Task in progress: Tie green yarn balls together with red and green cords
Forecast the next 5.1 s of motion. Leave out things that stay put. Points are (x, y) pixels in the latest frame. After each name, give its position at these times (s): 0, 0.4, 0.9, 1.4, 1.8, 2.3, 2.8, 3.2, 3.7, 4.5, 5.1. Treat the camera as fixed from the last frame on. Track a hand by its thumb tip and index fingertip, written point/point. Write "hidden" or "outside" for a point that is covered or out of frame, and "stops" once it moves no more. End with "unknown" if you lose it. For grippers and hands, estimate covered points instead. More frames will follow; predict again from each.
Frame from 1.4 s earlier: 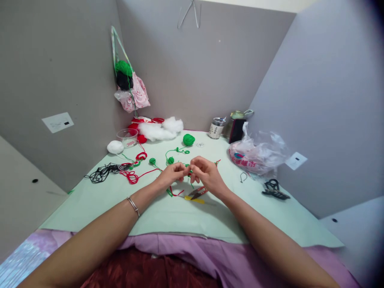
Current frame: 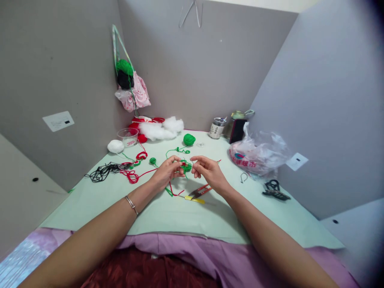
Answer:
small red and green crocheted piece: (183, 164) (183, 163) (187, 165) (194, 162) (193, 162) (194, 161) (187, 164) stops
left hand: (184, 163)/(181, 163) (184, 162)/(181, 162) (188, 165)/(185, 163) (187, 166)/(185, 163) (187, 163)/(186, 166) (190, 170)/(184, 177) (187, 164)/(184, 164) (187, 164)/(183, 162) (187, 165)/(183, 163) (188, 167)/(184, 164) (185, 168)/(187, 168)
right hand: (193, 164)/(190, 161) (189, 184)/(183, 185) (196, 163)/(191, 161) (194, 161)/(194, 166) (194, 161)/(194, 165) (196, 161)/(195, 164) (196, 164)/(189, 162) (195, 170)/(189, 158) (196, 171)/(188, 159) (194, 165)/(191, 158) (193, 165)/(189, 166)

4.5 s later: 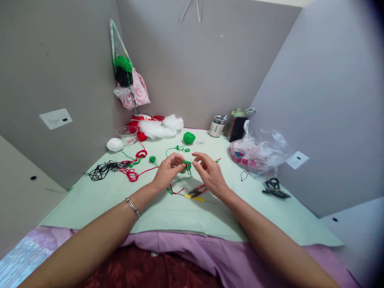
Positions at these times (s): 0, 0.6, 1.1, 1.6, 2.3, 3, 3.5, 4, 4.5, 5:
small red and green crocheted piece: (187, 164) (187, 166) (191, 169) (192, 173) (189, 166) (184, 163) (186, 162) (187, 165) stops
left hand: (187, 165)/(184, 163) (185, 166)/(187, 166) (191, 171)/(188, 167) (194, 174)/(193, 170) (189, 165)/(189, 165) (187, 163)/(183, 159) (187, 165)/(186, 160) (188, 167)/(187, 162) (187, 167)/(188, 163) (188, 166)/(185, 162)
right hand: (194, 163)/(191, 157) (192, 164)/(189, 164) (196, 159)/(196, 162) (202, 155)/(205, 162) (201, 157)/(200, 157) (194, 165)/(190, 166) (195, 166)/(191, 168) stops

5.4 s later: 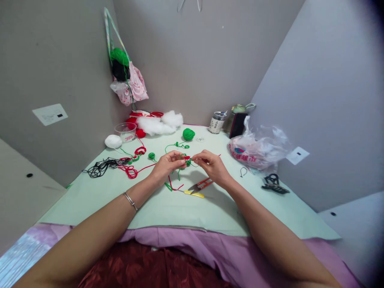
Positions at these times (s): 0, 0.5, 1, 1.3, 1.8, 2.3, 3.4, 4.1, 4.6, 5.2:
left hand: (187, 161)/(184, 157) (188, 162)/(186, 161) (191, 165)/(185, 166) (191, 167)/(186, 166) (189, 162)/(186, 161) (187, 160)/(183, 159) (187, 159)/(187, 158) (189, 162)/(187, 162) (189, 163)/(186, 162) (192, 165)/(186, 166)

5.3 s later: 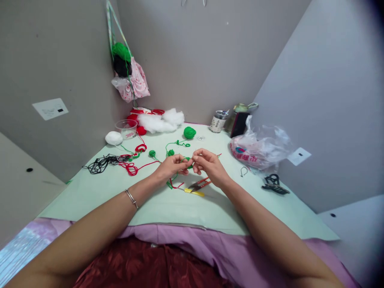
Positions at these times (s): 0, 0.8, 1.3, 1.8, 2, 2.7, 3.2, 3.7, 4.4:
left hand: (193, 163)/(186, 164) (188, 158)/(184, 158) (187, 158)/(183, 158) (188, 159)/(185, 159) (189, 160)/(187, 158) stops
right hand: (194, 157)/(194, 158) (196, 158)/(192, 160) (197, 158)/(193, 162) (197, 158)/(194, 162) (200, 157)/(196, 161) (197, 162)/(195, 163) (196, 160)/(192, 160) (191, 166)/(187, 166) (200, 150)/(200, 154)

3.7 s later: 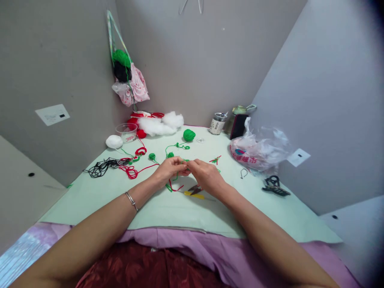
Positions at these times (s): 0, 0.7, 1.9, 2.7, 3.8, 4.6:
red-handled thread snips: (196, 190) (196, 190) (194, 162) (194, 164) (197, 157) (194, 161)
left hand: (190, 166)/(186, 166) (189, 165)/(183, 164) (182, 158)/(178, 158) (186, 161)/(183, 161) (186, 159)/(190, 159) (186, 161)/(184, 163)
right hand: (191, 168)/(187, 168) (200, 152)/(200, 156) (192, 162)/(192, 170) (189, 163)/(195, 172) (191, 161)/(193, 164) (192, 162)/(196, 169)

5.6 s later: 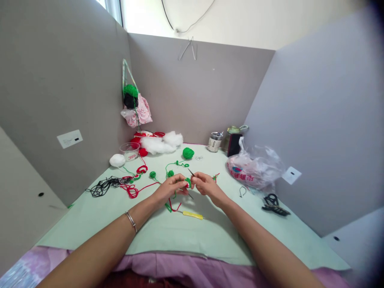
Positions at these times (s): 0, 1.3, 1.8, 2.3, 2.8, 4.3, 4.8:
small red and green crocheted piece: (188, 183) (159, 165) stops
red-handled thread snips: (194, 176) (210, 170) (203, 176) (214, 180) stops
loose green yarn strand: (168, 207) (168, 207) (168, 207) (168, 207) (170, 168) (241, 192) (241, 192)
small green yarn ball: (152, 175) (152, 175) (151, 178) (150, 182) (149, 187) (138, 186) (138, 186)
left hand: (189, 182)/(187, 184) (139, 157)/(140, 156) (154, 174)/(160, 172) (164, 191)/(162, 188) (161, 175)/(159, 175) (160, 166)/(160, 168) (174, 205)/(177, 206)
right hand: (191, 177)/(192, 183) (209, 172)/(209, 172) (200, 174)/(197, 175) (174, 182)/(174, 185) (187, 164)/(188, 166) (252, 174)/(249, 171) (187, 193)/(186, 195)

